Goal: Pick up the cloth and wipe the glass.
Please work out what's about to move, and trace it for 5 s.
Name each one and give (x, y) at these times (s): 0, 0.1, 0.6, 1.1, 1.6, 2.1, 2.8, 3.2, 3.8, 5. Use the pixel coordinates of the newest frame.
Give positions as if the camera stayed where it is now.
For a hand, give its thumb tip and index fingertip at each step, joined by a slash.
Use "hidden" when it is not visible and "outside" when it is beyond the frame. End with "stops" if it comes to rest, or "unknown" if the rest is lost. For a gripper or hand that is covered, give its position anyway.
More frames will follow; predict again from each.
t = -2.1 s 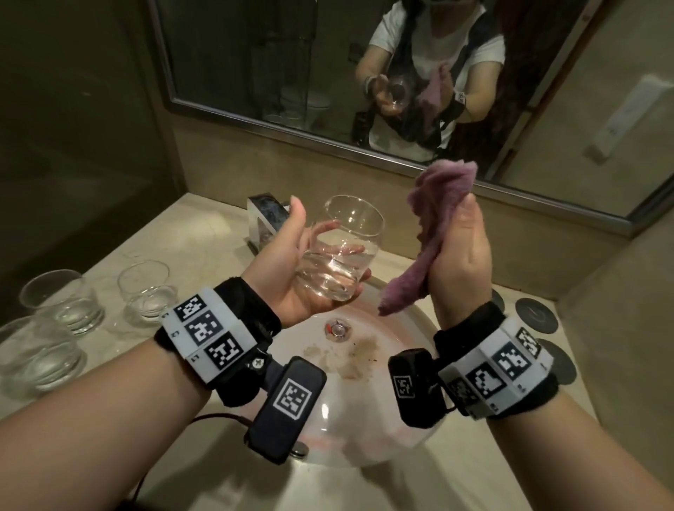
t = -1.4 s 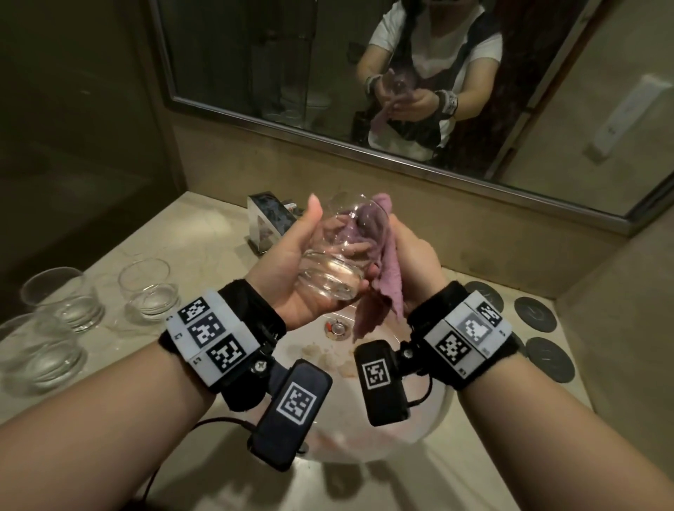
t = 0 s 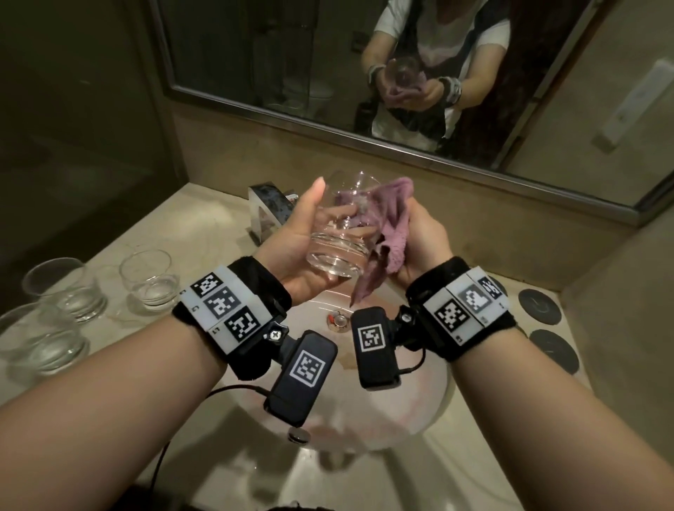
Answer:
purple and grey cloth: (388, 230) (397, 226) (328, 206) (388, 245) (336, 207) (330, 206) (377, 261) (305, 270) (310, 294) (352, 257)
clear drinking glass: (345, 227) (343, 228) (327, 243) (351, 226) (330, 243) (329, 245) (329, 254) (283, 263) (297, 276) (338, 246)
left hand: (328, 182)/(366, 213) (318, 187)/(351, 211) (333, 200)/(368, 204) (319, 191)/(357, 205) (332, 198)/(369, 209) (338, 195)/(372, 215) (313, 244)/(313, 237) (256, 239)/(286, 256) (277, 239)/(309, 265) (305, 195)/(333, 231)
right hand: (392, 189)/(368, 205) (416, 188)/(386, 201) (335, 220)/(325, 177) (397, 179)/(364, 207) (344, 230)/(333, 180) (341, 219)/(326, 177) (376, 207)/(376, 217) (292, 310)/(299, 229) (289, 340)/(286, 268) (319, 262)/(321, 254)

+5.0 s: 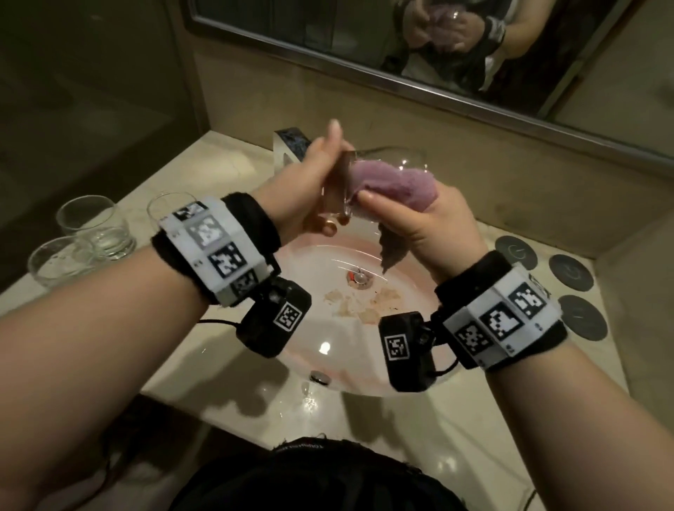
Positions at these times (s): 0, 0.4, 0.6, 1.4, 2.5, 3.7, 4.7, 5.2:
purple and grey cloth: (392, 192) (389, 189) (405, 188) (408, 189) (403, 177) (426, 187) (422, 193) (426, 199)
clear drinking glass: (374, 184) (373, 175) (389, 178) (389, 181) (379, 164) (404, 173) (393, 175) (399, 180)
left hand: (343, 124)/(369, 169) (343, 119)/(370, 183) (369, 114)/(364, 152) (380, 136)/(374, 150) (336, 92)/(367, 144) (381, 118)/(409, 191) (372, 126)/(394, 193) (380, 126)/(404, 187)
right hand: (357, 195)/(358, 188) (351, 214)/(361, 198) (369, 184)/(362, 180) (385, 164)/(368, 168) (372, 189)/(364, 189) (406, 213)/(394, 201) (391, 206)/(382, 195) (398, 221)/(382, 200)

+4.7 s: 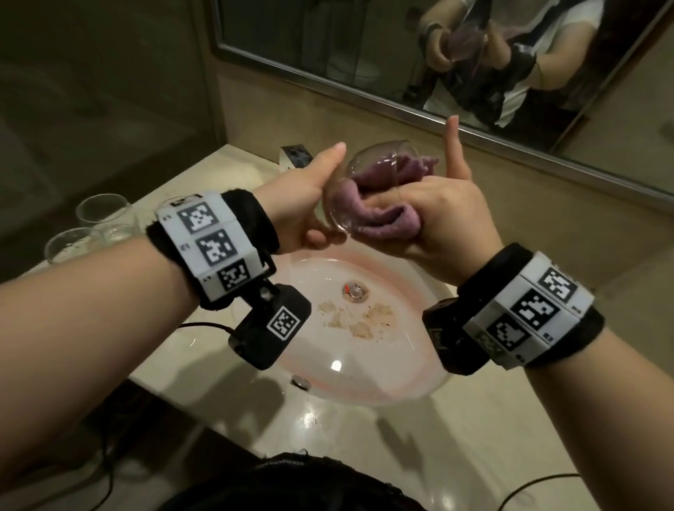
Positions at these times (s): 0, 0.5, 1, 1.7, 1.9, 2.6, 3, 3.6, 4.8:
purple and grey cloth: (381, 202) (383, 207) (382, 205) (390, 198) (383, 202) (391, 203) (397, 176) (391, 228) (396, 231)
clear drinking glass: (369, 188) (374, 193) (373, 193) (376, 186) (368, 190) (365, 205) (352, 214) (365, 178) (378, 177)
left hand: (349, 142)/(371, 205) (355, 143)/(380, 200) (354, 142)/(363, 189) (355, 141)/(355, 161) (336, 146)/(347, 163) (362, 218)/(353, 173) (374, 252)/(359, 179) (393, 214)/(363, 136) (409, 223)/(375, 141)
right hand: (353, 212)/(345, 202) (356, 225)/(345, 206) (349, 213)/(351, 220) (362, 189)/(348, 197) (347, 211)/(347, 225) (365, 207)/(355, 220) (407, 129)/(388, 153) (419, 188)/(360, 189) (412, 179)/(377, 165)

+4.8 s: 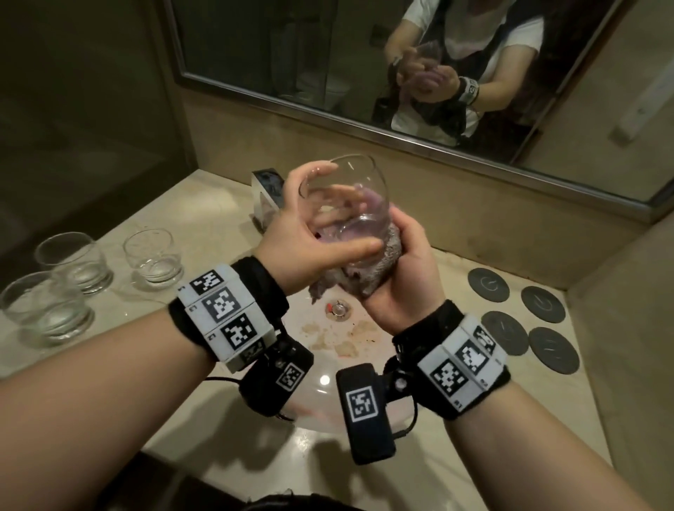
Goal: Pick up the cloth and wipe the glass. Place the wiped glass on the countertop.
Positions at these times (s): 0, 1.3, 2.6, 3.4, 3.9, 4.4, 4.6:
purple and grey cloth: (369, 258) (365, 196) (488, 239) (624, 391) (613, 391) (608, 371) (564, 358)
clear drinking glass: (345, 209) (334, 206) (441, 251) (509, 386) (500, 396) (510, 405) (510, 405)
left hand: (378, 253)/(340, 173) (342, 145)/(363, 181) (485, 249)/(447, 218) (527, 431)/(523, 350) (514, 436)/(510, 366) (505, 422)/(494, 347) (467, 386)/(455, 336)
right hand: (380, 206)/(345, 194) (336, 241)/(372, 157) (501, 188)/(460, 213) outside/(602, 369) (644, 349)/(586, 362) (651, 329)/(585, 347) (610, 312)/(550, 336)

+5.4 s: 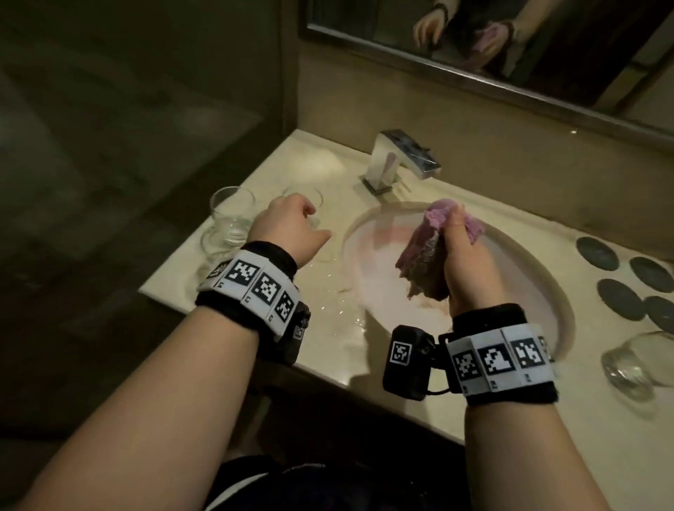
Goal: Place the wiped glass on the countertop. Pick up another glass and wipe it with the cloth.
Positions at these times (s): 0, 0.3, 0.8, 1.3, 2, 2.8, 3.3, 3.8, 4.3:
purple and grey cloth: (430, 248) (375, 241) (373, 237) (481, 236) (595, 271) (579, 250) (553, 203) (565, 208) (530, 182)
clear drinking glass: (219, 249) (222, 242) (226, 233) (347, 233) (514, 219) (537, 186) (522, 202) (545, 196) (559, 179)
left hand: (331, 225)/(314, 205) (246, 236)/(233, 242) (254, 269)/(245, 266) (352, 232)/(351, 235) (474, 213)/(483, 210) (483, 182)/(497, 181) (504, 186)/(507, 187) (522, 184)/(527, 183) (545, 178)/(548, 170)
right hand: (455, 198)/(418, 231) (393, 191)/(373, 230) (390, 186)/(364, 223) (510, 192)/(482, 229) (634, 233)/(582, 256) (634, 218)/(571, 227) (655, 162)/(539, 156) (565, 194)/(562, 160) (579, 146)/(546, 152)

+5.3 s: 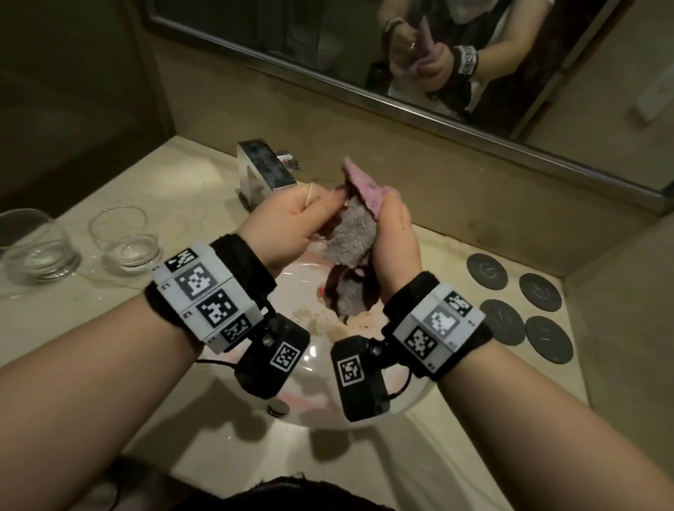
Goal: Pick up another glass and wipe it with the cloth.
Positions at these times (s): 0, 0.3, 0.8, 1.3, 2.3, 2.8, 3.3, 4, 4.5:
purple and grey cloth: (356, 232) (353, 212) (361, 230) (372, 206) (363, 210) (370, 184) (334, 200) (346, 232) (314, 241)
clear drinking glass: (326, 209) (332, 201) (344, 209) (336, 192) (321, 180) (304, 192) (307, 230) (326, 190) hidden
left hand: (340, 192)/(344, 218) (315, 163)/(356, 198) (336, 168)/(342, 201) (359, 172)/(365, 196) (350, 161)/(322, 141) (258, 141)/(325, 174) (331, 151)/(346, 186) (323, 163)/(353, 184) (302, 138)/(369, 176)
right hand: (385, 186)/(365, 191) (378, 173)/(365, 161) (380, 197)/(373, 175) (403, 155)/(382, 162) (383, 151)/(357, 161) (372, 174)/(374, 126) (339, 164)/(335, 122) (362, 196)/(353, 148) (330, 203)/(335, 147)

